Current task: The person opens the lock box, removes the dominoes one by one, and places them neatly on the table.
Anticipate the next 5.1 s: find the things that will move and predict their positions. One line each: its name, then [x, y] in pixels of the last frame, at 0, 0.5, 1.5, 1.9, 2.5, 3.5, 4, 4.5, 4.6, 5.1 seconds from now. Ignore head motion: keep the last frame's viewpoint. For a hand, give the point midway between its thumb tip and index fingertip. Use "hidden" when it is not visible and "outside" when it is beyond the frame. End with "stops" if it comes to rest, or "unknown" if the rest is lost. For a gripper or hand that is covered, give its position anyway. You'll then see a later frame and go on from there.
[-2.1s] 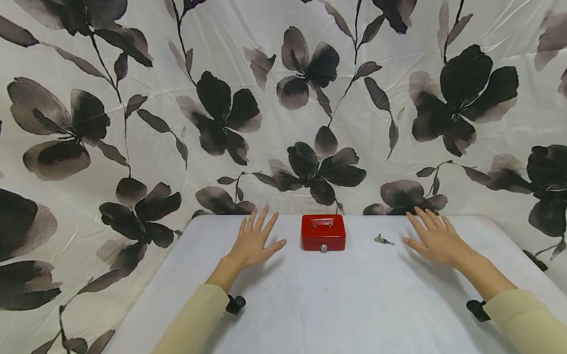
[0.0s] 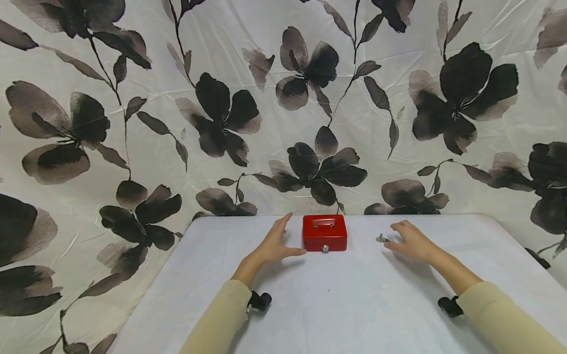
left hand: [291, 230] [293, 231] [300, 234] stops
right hand: [377, 234] [376, 239] [370, 242] stops

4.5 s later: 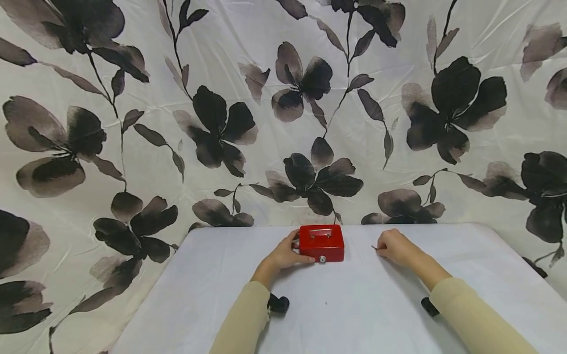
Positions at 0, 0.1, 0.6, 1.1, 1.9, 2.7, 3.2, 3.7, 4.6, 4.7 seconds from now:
small silver keys on a ring: [376, 248] [375, 247] [378, 247] [380, 247] [376, 241] [372, 244] [362, 251] [352, 253] [333, 254] [332, 255]
right hand: [368, 252] [369, 253] [369, 249] [370, 245] [366, 239] [361, 243] [352, 249] [343, 253] [328, 256] [326, 256]

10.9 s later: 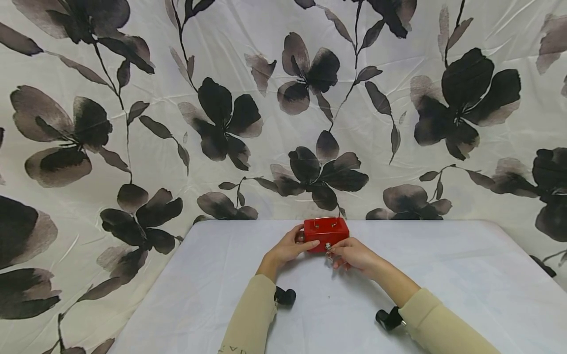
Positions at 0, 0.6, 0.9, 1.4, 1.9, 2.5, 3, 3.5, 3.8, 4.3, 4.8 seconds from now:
right hand: [321, 251] [320, 251] [320, 251] [320, 251] [323, 252] [332, 249] [338, 248] [339, 243] [336, 239] [332, 231] [330, 231]

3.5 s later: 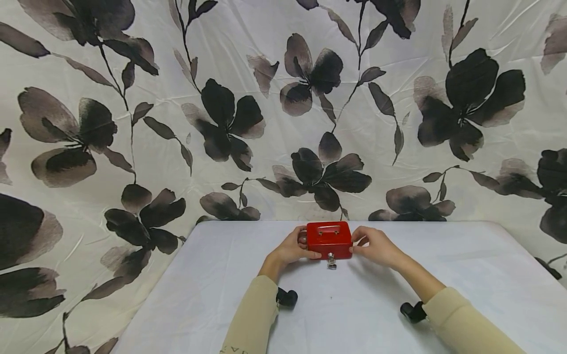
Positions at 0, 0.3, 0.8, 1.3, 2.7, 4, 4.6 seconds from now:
right hand: [342, 244] [339, 240] [335, 232] [333, 232] [333, 229] [334, 216] [334, 212]

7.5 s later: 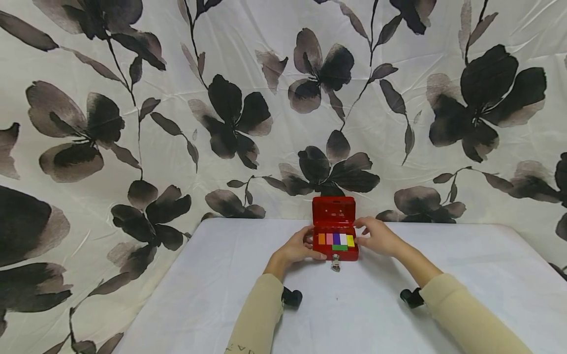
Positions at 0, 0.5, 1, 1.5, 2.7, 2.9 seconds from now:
right hand: [344, 231] [340, 237] [337, 241] [337, 242] stops

